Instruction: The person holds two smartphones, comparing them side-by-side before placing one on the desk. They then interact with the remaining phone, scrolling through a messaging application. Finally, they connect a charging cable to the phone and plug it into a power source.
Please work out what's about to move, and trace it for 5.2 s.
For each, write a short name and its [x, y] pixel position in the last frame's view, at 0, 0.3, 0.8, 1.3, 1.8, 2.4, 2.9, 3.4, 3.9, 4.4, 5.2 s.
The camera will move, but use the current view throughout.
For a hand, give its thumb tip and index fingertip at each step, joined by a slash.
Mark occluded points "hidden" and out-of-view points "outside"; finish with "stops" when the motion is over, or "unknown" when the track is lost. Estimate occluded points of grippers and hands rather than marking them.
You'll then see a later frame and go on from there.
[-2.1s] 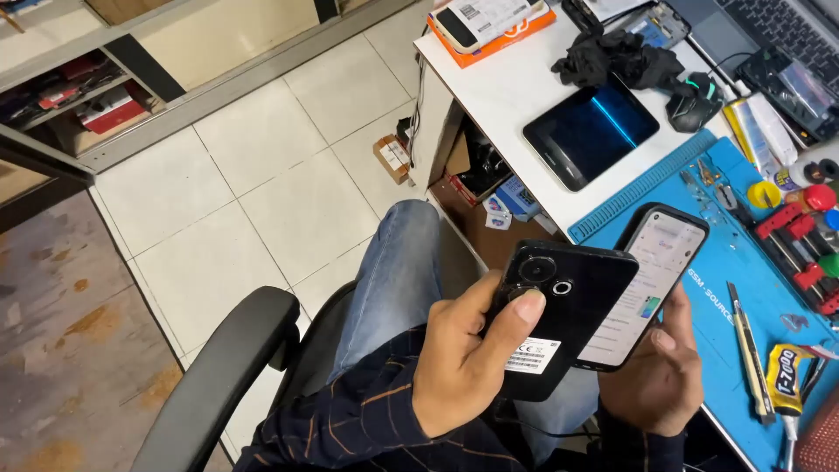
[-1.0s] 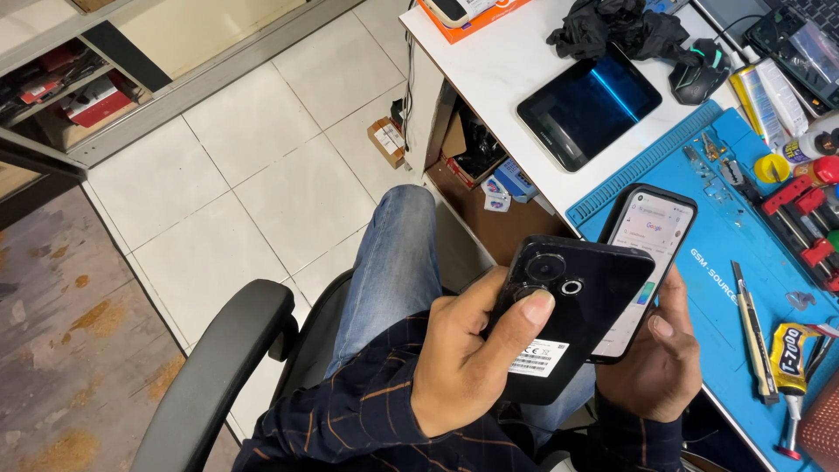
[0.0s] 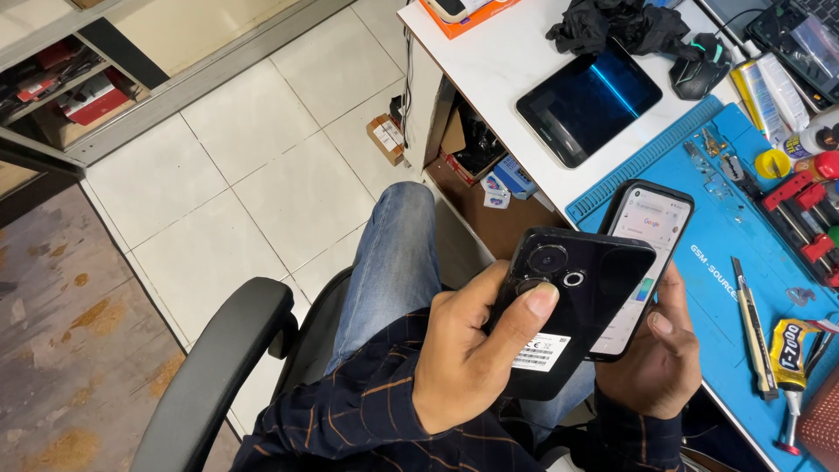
black Redmi phone with barcode sticker: [566, 311] [568, 311] [564, 310] [565, 310] [566, 316] [566, 314] [565, 313] [568, 307] [563, 301] [560, 267] [683, 365]
smartphone in black case with lit screen: [645, 267] [646, 268] [643, 269] [643, 269] [646, 269] [645, 273] [644, 273] [644, 273] [642, 275] [664, 295] [725, 281]
left hand: [544, 294]/[533, 321] [546, 294]/[532, 323] [543, 293]/[532, 320] [556, 303]/[545, 312] [564, 315]/[558, 300] [565, 313]/[553, 308] [566, 309]/[563, 292] [569, 313]/[562, 292] [564, 312]/[559, 288] [557, 270]/[558, 223] [647, 405]/[675, 320]
right hand: [659, 316]/[643, 234] [659, 317]/[644, 237] [660, 318]/[643, 239] [659, 317]/[643, 238] [657, 319]/[643, 238] [657, 319]/[638, 241] [658, 316]/[641, 240] [660, 315]/[647, 241] [667, 317]/[657, 245] [701, 339]/[697, 270] [725, 371]/[707, 315]

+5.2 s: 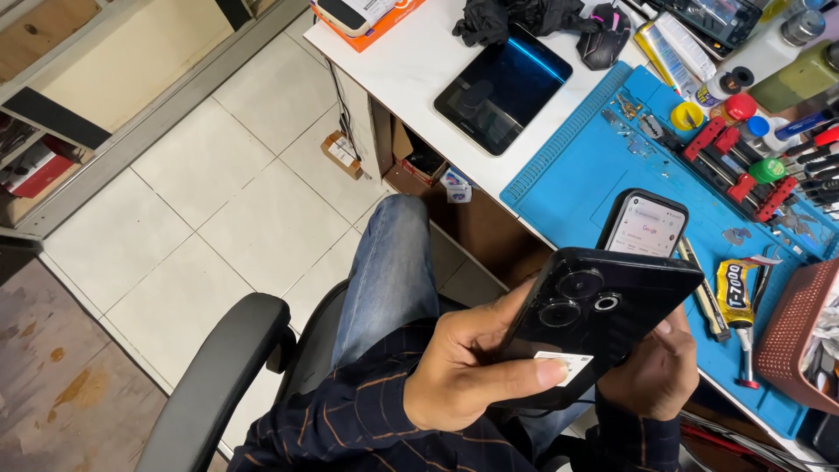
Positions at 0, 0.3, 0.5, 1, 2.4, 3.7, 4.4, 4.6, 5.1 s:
black Redmi phone with barcode sticker: [587, 324] [588, 325] [588, 328] [593, 334] [537, 277] [510, 275] [503, 277] [487, 272] [475, 266]
smartphone in black case with lit screen: [642, 233] [645, 231] [646, 231] [649, 235] [644, 289] [617, 282] [608, 286] [594, 276] [581, 265]
left hand: [559, 369]/[577, 282] [559, 371]/[580, 290] [559, 376]/[575, 286] [562, 383]/[579, 291] [524, 291]/[572, 259] [497, 296]/[543, 278] [469, 248]/[545, 242] [440, 229]/[531, 232] [432, 225]/[514, 225]
right hand: [656, 320]/[635, 269] [655, 320]/[635, 270] [660, 324]/[636, 275] [664, 327]/[640, 274] [715, 346]/[685, 281] [601, 353]/[670, 280] [598, 348]/[662, 271] [585, 337]/[645, 259] [575, 329]/[628, 248]

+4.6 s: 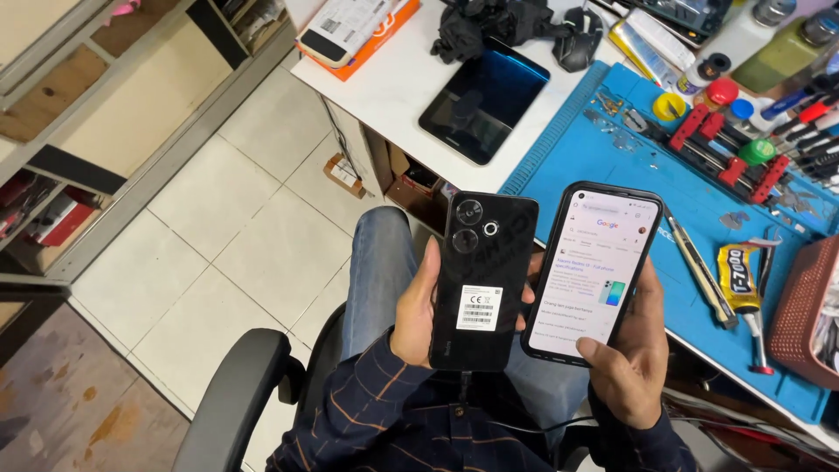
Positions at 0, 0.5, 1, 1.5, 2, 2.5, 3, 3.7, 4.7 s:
black Redmi phone with barcode sticker: [482, 281] [473, 276] [480, 270] [451, 264] [441, 263] [458, 259] [464, 264] [465, 265] [540, 218]
smartphone in black case with lit screen: [591, 275] [578, 265] [588, 261] [591, 273] [542, 324] [564, 292] [668, 266] [648, 266] [631, 250]
left hand: [433, 242]/[523, 238] [425, 239]/[507, 232] [432, 234]/[518, 236] [410, 248]/[474, 228] [409, 264]/[452, 222] [456, 236]/[485, 223] [481, 272]/[466, 227] [483, 277]/[467, 220] [547, 206]/[536, 182]
right hand: [588, 337]/[641, 254] [577, 330]/[622, 245] [587, 322]/[632, 241] [643, 315]/[575, 246] [605, 340]/[520, 270] [618, 324]/[544, 254] [714, 312]/[620, 234] [691, 309]/[625, 222] [691, 287]/[649, 216]

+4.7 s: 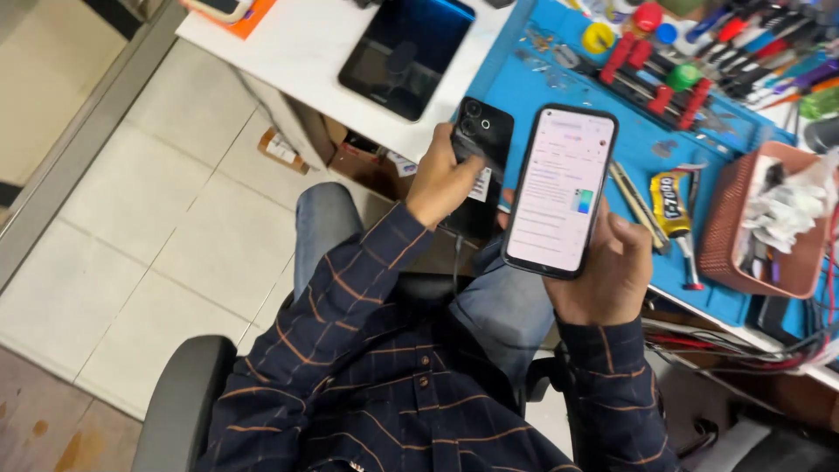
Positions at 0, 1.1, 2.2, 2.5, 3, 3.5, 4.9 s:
black Redmi phone with barcode sticker: [477, 170] [486, 115] stops
smartphone in black case with lit screen: [560, 191] [545, 224] [456, 198] [451, 198] [455, 208] [470, 218] [477, 228]
left hand: [481, 157]/[467, 133] [544, 295]/[512, 183] [448, 279]/[416, 174] [428, 276]/[399, 180] [424, 286]/[403, 191] [438, 295]/[419, 198] [443, 308]/[421, 204]
right hand: [617, 221]/[574, 154] [593, 263]/[567, 211] [479, 227]/[504, 142] [491, 206]/[507, 146] [538, 180]/[562, 134] [521, 197]/[527, 141] [503, 202]/[520, 149]

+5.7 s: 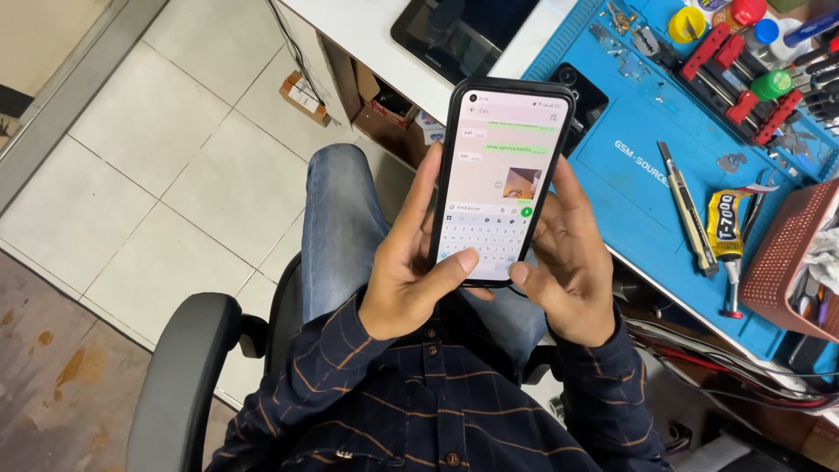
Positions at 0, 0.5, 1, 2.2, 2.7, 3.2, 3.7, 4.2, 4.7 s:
smartphone in black case with lit screen: [499, 184] [498, 186] [501, 184] [507, 193] [555, 229] [565, 230] [567, 224] [572, 223] [576, 230]
left hand: [475, 256]/[425, 153] [470, 257]/[423, 155] [461, 251]/[433, 157] [470, 260]/[436, 160] [511, 290]/[499, 193] [523, 288]/[513, 196] [525, 282]/[515, 187] [522, 279]/[514, 184] [529, 294]/[521, 195]
right hand: [517, 265]/[564, 162] [505, 267]/[559, 165] [491, 265]/[561, 163] [528, 255]/[563, 162] [629, 205]/[631, 164] [629, 195]/[627, 172] [654, 192]/[630, 164] [648, 190]/[638, 158] [641, 195]/[637, 168]

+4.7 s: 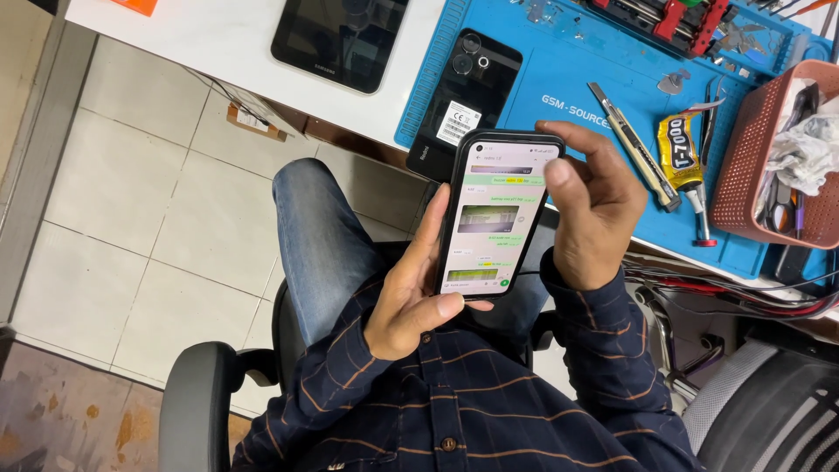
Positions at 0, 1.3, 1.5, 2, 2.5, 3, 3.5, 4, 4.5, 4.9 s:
smartphone in black case with lit screen: [498, 215] [490, 216] [490, 215] [490, 216] [492, 216] [487, 221] [436, 238] [413, 283] [420, 267] [526, 226]
left hand: [459, 298]/[438, 191] [446, 304]/[431, 196] [447, 304]/[430, 194] [447, 305]/[431, 195] [453, 307]/[434, 196] [446, 314]/[430, 200] [405, 343]/[366, 221] [428, 374]/[344, 261] [425, 383]/[336, 209] [501, 328]/[444, 168]
right hand: [554, 162]/[550, 129] [559, 168]/[544, 129] [560, 166]/[545, 129] [548, 165]/[543, 129] [544, 163]/[541, 132] [560, 167]/[539, 134] [471, 318]/[458, 289] [483, 346]/[466, 316] [575, 262]/[548, 184] [620, 278]/[646, 144]

